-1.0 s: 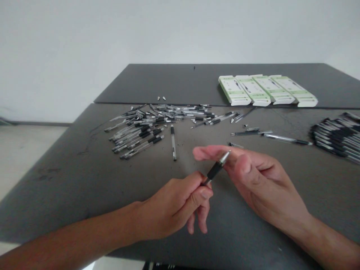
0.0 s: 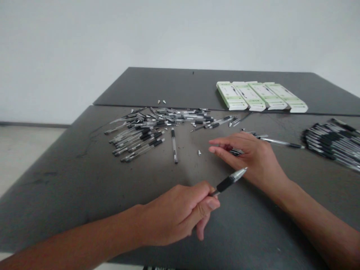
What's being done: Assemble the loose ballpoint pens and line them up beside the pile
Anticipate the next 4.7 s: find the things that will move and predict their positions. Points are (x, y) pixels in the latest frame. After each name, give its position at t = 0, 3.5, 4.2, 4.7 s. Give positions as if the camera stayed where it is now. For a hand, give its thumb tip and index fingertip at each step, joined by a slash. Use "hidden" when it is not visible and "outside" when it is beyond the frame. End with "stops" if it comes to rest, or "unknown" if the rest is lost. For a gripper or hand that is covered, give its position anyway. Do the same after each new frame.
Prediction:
clear pen with black grip: (216, 192) (202, 167) (200, 176) (200, 178)
clear pen cap with black clip: hidden (163, 97) (245, 150) (244, 152)
left hand: (219, 201)/(210, 217) (200, 168)/(194, 177) (198, 178)/(197, 187) (200, 182)/(198, 187)
right hand: (213, 150)/(209, 144) (161, 100)/(157, 91) (244, 148)/(237, 141) (239, 154)/(237, 145)

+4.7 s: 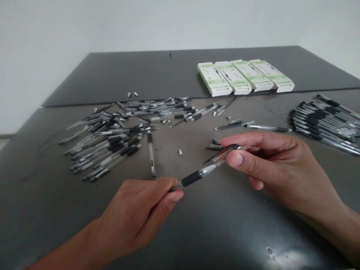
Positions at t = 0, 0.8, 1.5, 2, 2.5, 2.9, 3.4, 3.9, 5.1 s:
clear pen with black grip: (179, 187) (182, 186) (188, 198) (347, 159) (346, 151) (351, 153) (351, 148) hidden hidden
clear pen cap with black clip: (224, 154) (211, 169) (222, 186) (326, 146) hidden hidden hidden hidden hidden
clear pen with black grip: hidden hidden hidden hidden hidden hidden (109, 175) hidden (110, 166)
left hand: (177, 194)/(177, 198) (179, 194)/(178, 195) (183, 206)/(178, 217) (171, 200)/(183, 181) (169, 201)/(185, 180) (174, 203)/(183, 182) (181, 200)/(179, 182) (126, 138)/(128, 141) (117, 168)/(111, 173)
right hand: (218, 158)/(217, 144) (218, 174)/(211, 158) (192, 217)/(184, 200) (344, 168)/(331, 155) (327, 151)/(317, 147) (334, 151)/(327, 147) (327, 148)/(325, 144) unknown

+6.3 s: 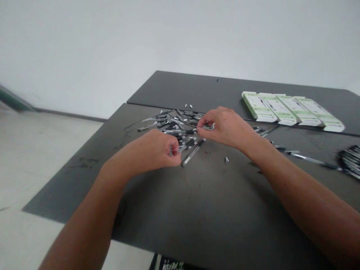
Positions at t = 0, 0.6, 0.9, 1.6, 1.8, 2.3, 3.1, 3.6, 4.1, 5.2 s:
clear pen with black grip: (179, 150) (215, 150) (231, 176) (238, 190) (239, 191) (237, 188) (247, 199) (249, 202) (243, 191) (242, 203)
thin ink refill: hidden (267, 162) (338, 156) outside outside (306, 179) hidden hidden hidden hidden
silver cone pen tip: (227, 159) (227, 159) (227, 159) (227, 159) (227, 159) (227, 159) (227, 159) (222, 159) hidden (288, 181)
left hand: (175, 155)/(171, 159) (202, 160)/(197, 162) (216, 178)/(215, 181) (225, 186)/(230, 190) (225, 187)/(230, 192) (225, 186)/(224, 192) (231, 199)/(229, 203) (228, 200)/(225, 207) (224, 189)/(224, 196) (224, 202)/(230, 209)
right hand: (201, 128)/(200, 130) (275, 156)/(258, 158) (331, 162)/(329, 145) outside outside (321, 170)/(299, 187) (257, 163)/(250, 157) (223, 160)/(221, 158) (246, 158)/(229, 149) (289, 179)/(279, 174)

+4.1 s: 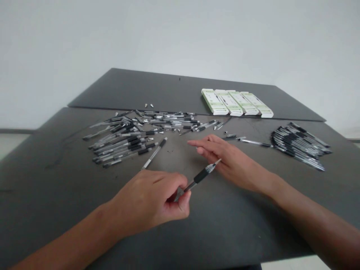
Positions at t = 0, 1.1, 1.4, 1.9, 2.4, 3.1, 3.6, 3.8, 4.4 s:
clear pen with black grip: (192, 184) (197, 196) (196, 196) (198, 191) (201, 192) (205, 195) (207, 199) (205, 198) (204, 198)
silver cone pen tip: hidden (224, 166) (220, 171) (220, 176) (219, 171) (214, 168) (216, 169) (215, 173) (212, 175)
left hand: (179, 186)/(180, 193) (182, 199)/(187, 205) (182, 199)/(183, 207) (188, 195)/(186, 203) (188, 199)/(190, 208) (198, 210)/(195, 217) (204, 217)/(200, 220) (202, 218)/(198, 223) (200, 214)/(192, 223)
right hand: (199, 151)/(186, 144) (224, 165)/(218, 161) (217, 172)/(217, 168) (208, 190)/(215, 177) (209, 186)/(206, 168) (212, 172)/(199, 169) (213, 172)/(199, 173) (204, 183)/(203, 177) (207, 184)/(201, 182)

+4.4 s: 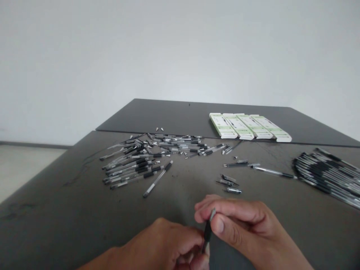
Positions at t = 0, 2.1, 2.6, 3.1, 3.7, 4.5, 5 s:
clear pen with black grip: (206, 243) (210, 241) (210, 237) (216, 240) (207, 232) outside outside
silver cone pen tip: (213, 214) (219, 210) (219, 211) (219, 209) (216, 197) (341, 208) outside
left hand: (203, 265)/outside (212, 266)/outside (206, 254)/(189, 259) unknown
right hand: (207, 224)/(200, 222) (213, 213)/(196, 215) (218, 215)/(197, 221) (218, 217)/(198, 220) (215, 225)/(200, 208) outside/(342, 208) outside

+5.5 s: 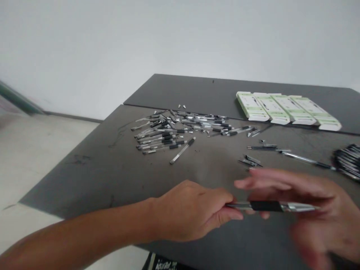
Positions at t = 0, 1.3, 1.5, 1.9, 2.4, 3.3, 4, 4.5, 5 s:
clear pen with black grip: (247, 205) (217, 184) (216, 185) (214, 186) (216, 191) (226, 193) (244, 202) outside outside
silver cone pen tip: (305, 208) (246, 184) (245, 185) (244, 188) (246, 195) hidden hidden hidden hidden
clear pen cap with black clip: hidden (262, 185) (267, 188) (269, 187) (265, 191) (256, 193) (279, 212) outside outside
left hand: (242, 219)/(231, 214) (216, 185)/(210, 197) unknown

